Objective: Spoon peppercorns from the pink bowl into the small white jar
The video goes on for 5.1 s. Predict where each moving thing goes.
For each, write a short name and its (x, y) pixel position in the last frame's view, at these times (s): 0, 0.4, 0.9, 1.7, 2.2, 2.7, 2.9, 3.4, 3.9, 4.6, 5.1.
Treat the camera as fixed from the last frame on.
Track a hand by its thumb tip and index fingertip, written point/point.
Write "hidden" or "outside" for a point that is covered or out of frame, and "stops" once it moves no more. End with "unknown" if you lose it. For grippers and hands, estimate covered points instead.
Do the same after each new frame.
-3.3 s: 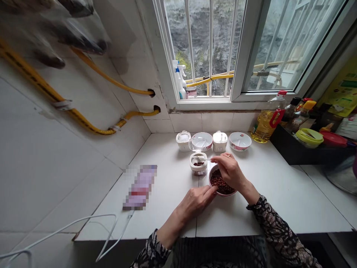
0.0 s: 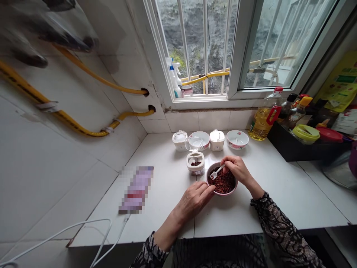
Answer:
small white plastic spoon: (217, 172) (206, 155) (218, 166) (215, 175) (216, 174) (218, 170) (215, 164) (205, 158) (216, 173) (218, 167) (204, 157)
right hand: (225, 164)/(221, 166) (219, 156)/(213, 156) (225, 160)/(220, 164) (222, 166)/(218, 170) (223, 167)/(219, 171) (225, 162)/(221, 164) (224, 156)/(221, 158) (218, 159)/(211, 159) (223, 164)/(218, 169) (227, 160)/(223, 161) (215, 158)/(209, 157)

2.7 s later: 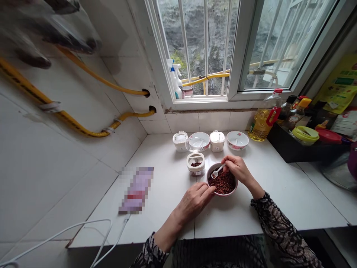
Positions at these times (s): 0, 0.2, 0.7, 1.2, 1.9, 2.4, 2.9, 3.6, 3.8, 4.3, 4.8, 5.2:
small white plastic spoon: (218, 170) (216, 165) (206, 158) (216, 174) (218, 168) (204, 158) (216, 170) (215, 175) (217, 172) (217, 171) (202, 162) (218, 166)
right hand: (225, 162)/(222, 164) (224, 157)/(221, 159) (218, 160)/(211, 160) (223, 165)/(218, 170) (227, 160)/(223, 162) (216, 158)/(209, 158) (222, 163)/(218, 168) (222, 165)/(218, 170) (224, 164)/(219, 169) (226, 163)/(222, 164) (214, 162)/(206, 162) (225, 161)/(220, 165)

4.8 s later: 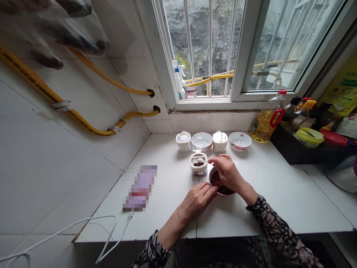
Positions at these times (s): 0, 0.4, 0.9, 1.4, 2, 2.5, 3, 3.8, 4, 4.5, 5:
small white plastic spoon: (205, 162) (221, 167) (220, 171) (220, 173) (218, 176) (219, 175) (213, 157) (222, 176) stops
right hand: (217, 162)/(209, 162) (228, 162)/(223, 165) (227, 164)/(222, 168) (227, 165)/(222, 169) (225, 168)/(221, 172) (227, 166)/(223, 168) (224, 155)/(219, 156) (226, 166)/(223, 172) (230, 164)/(227, 169) stops

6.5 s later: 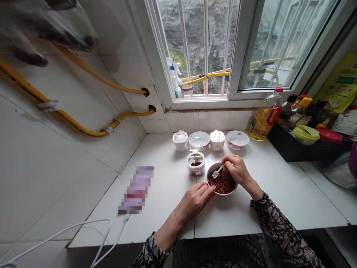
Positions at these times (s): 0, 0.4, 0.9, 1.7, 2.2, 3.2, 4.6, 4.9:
small white plastic spoon: (219, 170) (217, 173) (217, 168) (219, 169) (217, 171) (209, 155) (217, 172) (217, 171)
right hand: (226, 161)/(222, 166) (224, 164)/(219, 169) (226, 160)/(222, 162) (225, 162)/(221, 166) (225, 163)/(220, 167) (222, 154)/(217, 154) (225, 164)/(220, 168) (225, 163)/(220, 167)

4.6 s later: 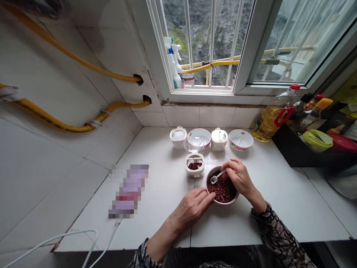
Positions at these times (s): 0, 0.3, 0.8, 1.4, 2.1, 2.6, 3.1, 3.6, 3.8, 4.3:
small white plastic spoon: (218, 176) (218, 176) (216, 167) (220, 172) (217, 176) (215, 178) (217, 172) (208, 164) (219, 177) (217, 177)
right hand: (227, 168)/(221, 173) (227, 168)/(221, 172) (229, 160)/(224, 162) (231, 167)/(225, 171) (226, 169)/(221, 173) (225, 169)/(220, 174) (227, 164)/(223, 167) (225, 167)/(215, 167) (227, 169)/(222, 175) (227, 168)/(222, 174)

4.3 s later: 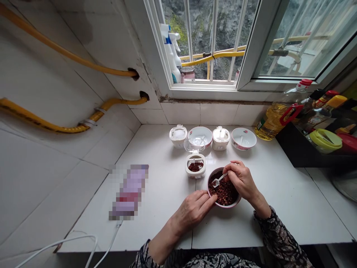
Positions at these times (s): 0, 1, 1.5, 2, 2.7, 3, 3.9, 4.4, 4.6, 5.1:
small white plastic spoon: (219, 179) (202, 166) (216, 181) (219, 178) (219, 179) (220, 178) (222, 174) (218, 182) (219, 179) (215, 166)
right hand: (229, 170)/(224, 176) (219, 173)/(208, 172) (225, 174)/(220, 180) (229, 171)/(223, 175) (228, 171)/(222, 176) (230, 169)/(225, 173) (231, 169)/(225, 173) (227, 173)/(222, 178) (229, 170)/(223, 175) (228, 164)/(223, 164)

